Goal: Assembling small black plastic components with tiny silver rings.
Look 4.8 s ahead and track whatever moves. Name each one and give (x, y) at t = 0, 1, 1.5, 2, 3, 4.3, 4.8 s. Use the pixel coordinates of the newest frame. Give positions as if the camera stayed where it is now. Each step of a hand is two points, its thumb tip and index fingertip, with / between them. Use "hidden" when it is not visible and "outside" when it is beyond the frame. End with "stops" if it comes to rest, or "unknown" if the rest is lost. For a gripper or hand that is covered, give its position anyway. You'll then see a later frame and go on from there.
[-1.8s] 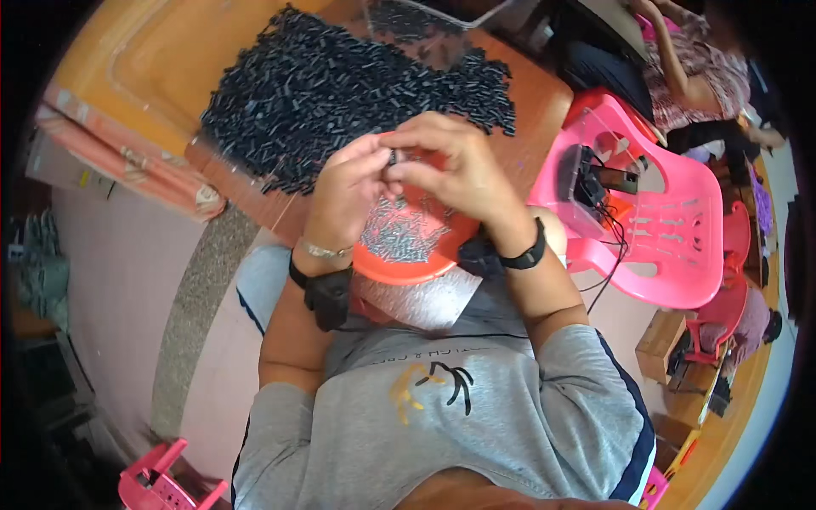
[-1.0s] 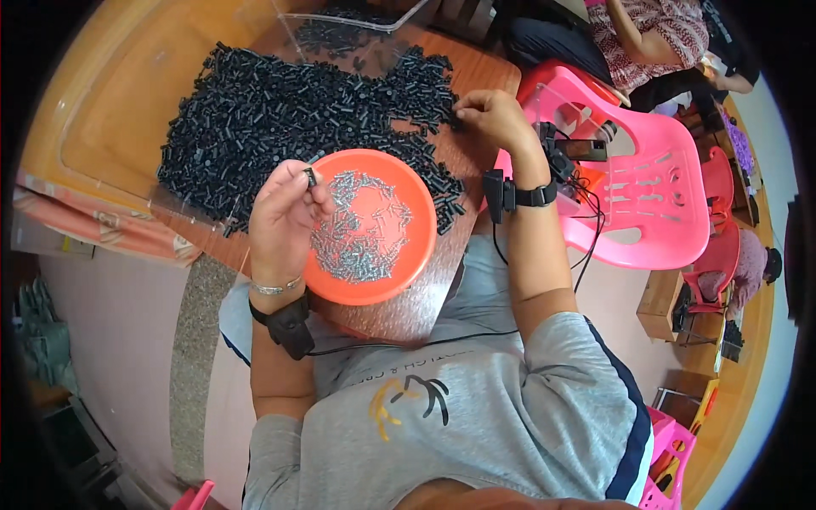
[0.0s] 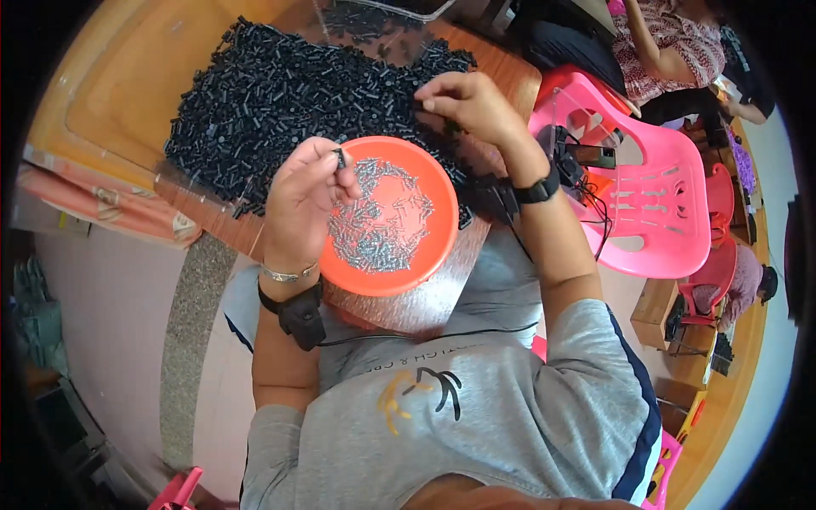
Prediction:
small black plastic component: (339, 158) (385, 176) (385, 177) (376, 162) (379, 173) (383, 172) (379, 165)
left hand: (326, 153)/(340, 158) (375, 172)/(389, 178) (375, 172)/(385, 175) (365, 167)/(382, 170) (367, 168)/(384, 175) (375, 176)/(386, 178) (372, 171)/(390, 171)
right hand: (425, 109)/(418, 100) (388, 151)/(381, 151) (383, 155)/(379, 156) (382, 176)/(371, 152) (386, 160)/(377, 151) (392, 161)/(380, 152) (389, 177)/(376, 152)

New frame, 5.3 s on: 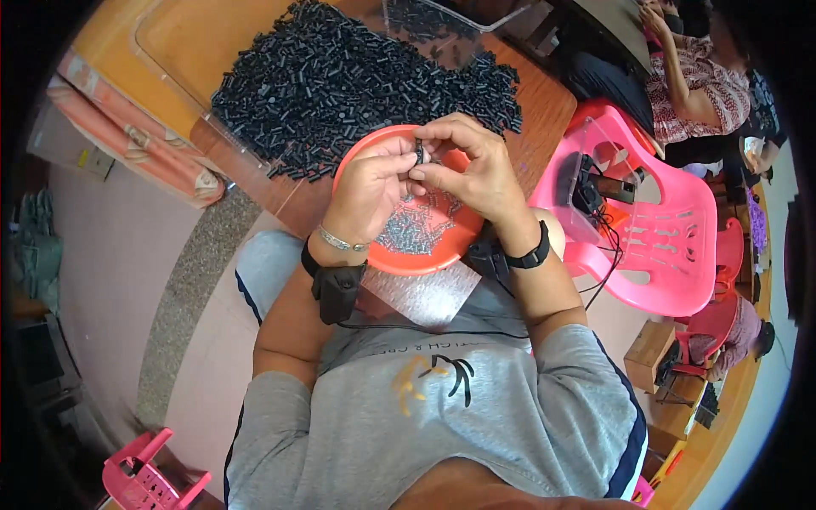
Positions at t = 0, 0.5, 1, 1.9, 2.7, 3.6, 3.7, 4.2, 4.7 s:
small black plastic component: (420, 152) (420, 152) (418, 159) (416, 157) (440, 149) hidden hidden hidden hidden
left hand: (410, 152)/(427, 150) (411, 153)/(426, 155) (410, 152)/(428, 144) (400, 151)/(423, 147) (380, 135)/(392, 141) (355, 124)/(362, 126) (356, 131)/(361, 129) (353, 140)/(366, 130) (339, 120)/(343, 117)
right hand: (419, 173)/(419, 137) (419, 174)/(418, 139) (412, 177)/(415, 139) (416, 171)/(413, 138) (441, 169)/(439, 134) (498, 14)/outside (511, 57)/(509, 50) (493, 166)/(492, 156) (483, 154)/(480, 145)

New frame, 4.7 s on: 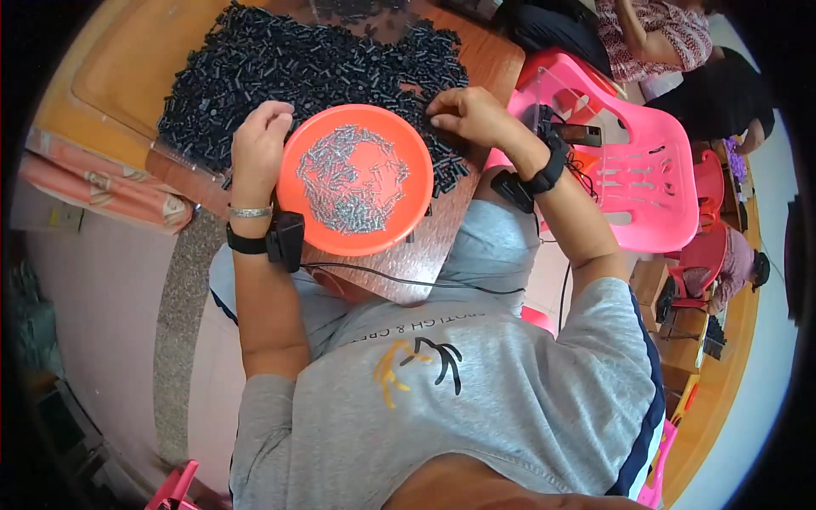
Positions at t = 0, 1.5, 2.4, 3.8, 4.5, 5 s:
small black plastic component: hidden (351, 117) (355, 121) (348, 120) (373, 126) (380, 142)
left hand: (282, 116)/(287, 112) (341, 114)/(359, 125) (339, 117)/(358, 123) (340, 116)/(355, 123) (373, 133)/(376, 138) (369, 139)/(381, 140)
right hand: (434, 121)/(431, 112) (363, 131)/(351, 109) (364, 134)/(351, 110) (384, 125)/(379, 124) (380, 116)/(372, 116) (385, 158)/(372, 129)

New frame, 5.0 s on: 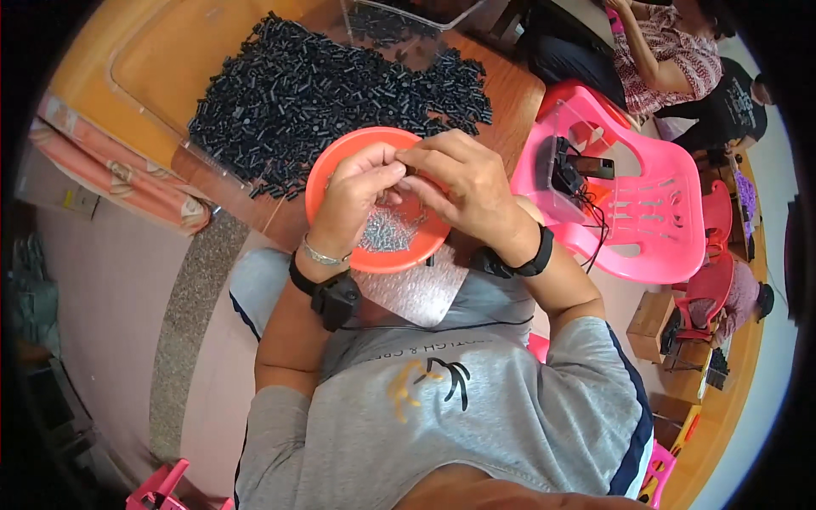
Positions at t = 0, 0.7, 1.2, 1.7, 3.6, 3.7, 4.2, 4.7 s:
small black plastic component: (408, 167) (370, 151) (366, 149) (363, 148) (347, 147) (346, 147) (349, 146) (358, 149)
left hand: (397, 163)/(409, 166) (359, 147)/(375, 154) (358, 143)/(368, 153) (354, 144)/(366, 151) (338, 139)/(351, 146) stops
right hand: (412, 183)/(403, 154) (479, 108)/(477, 106) (457, 123)/(453, 116) (413, 106)/(413, 95) (487, 139)/(490, 136) (488, 145)/(491, 141) (475, 157)/(480, 153) (476, 131)/(476, 127)

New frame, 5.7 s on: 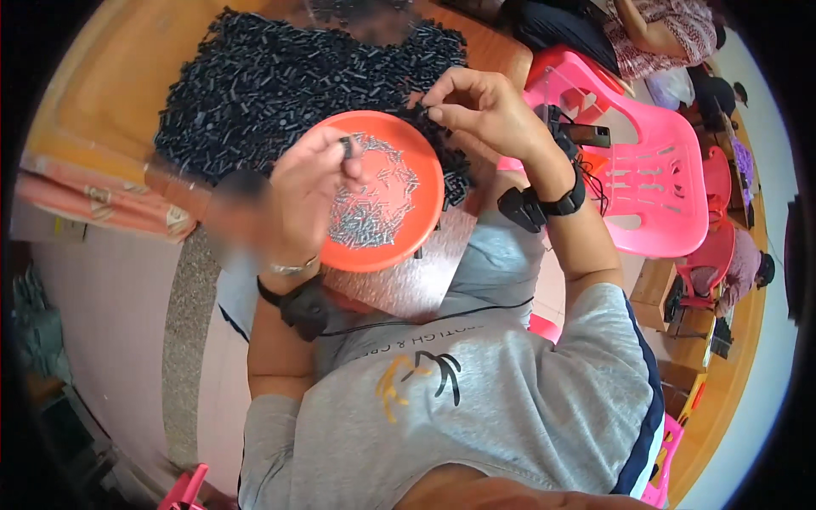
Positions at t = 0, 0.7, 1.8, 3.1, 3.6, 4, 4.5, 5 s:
small black plastic component: (345, 148) (351, 144) (360, 147) (366, 146) (342, 156) (343, 149) (345, 142) (347, 141)
small black plastic cap: (422, 111) (361, 126) (355, 129) (363, 133) hidden hidden hidden hidden
left hand: (332, 143)/(353, 148) (340, 140)/(361, 139) (350, 145)/(363, 147) (357, 146)/(372, 147) (334, 149)/(345, 145) (322, 153)/(332, 137) (333, 143)/(350, 131) (332, 138)/(354, 136)
right hand: (433, 111)/(429, 105) (368, 125)/(359, 113) (364, 125)/(354, 115) (372, 131)/(360, 125) (348, 145)/(336, 134) (345, 147)/(336, 136) (350, 161)/(337, 128) (352, 161)/(342, 124)

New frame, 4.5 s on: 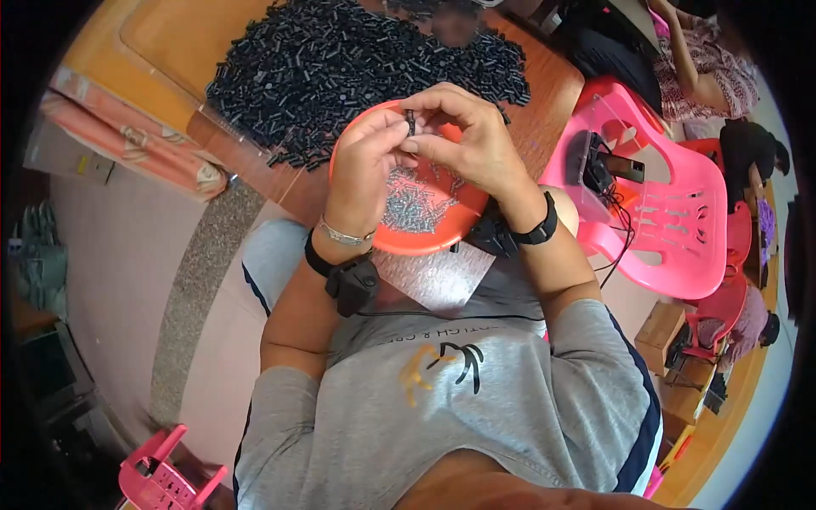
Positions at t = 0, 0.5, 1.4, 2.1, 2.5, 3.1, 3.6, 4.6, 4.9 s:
small black plastic component: (411, 124) (415, 123) (417, 130) (412, 130) (416, 131) (416, 129) (414, 127) (414, 131) (494, 38)
left hand: (399, 122)/(416, 115) (400, 117)/(421, 120) (403, 122)/(425, 123) (397, 121)/(422, 120) (401, 122)/(425, 121) (402, 122)/(425, 117) (401, 121)/(421, 112) (403, 125)/(422, 113) (364, 111)/(380, 114)
right hand: (413, 143)/(406, 109) (416, 143)/(414, 106) (414, 147)/(414, 113) (409, 151)/(407, 108) (413, 150)/(409, 112) (415, 148)/(414, 112) (415, 147)/(410, 111) (418, 147)/(419, 114) (482, 65)/(489, 35)

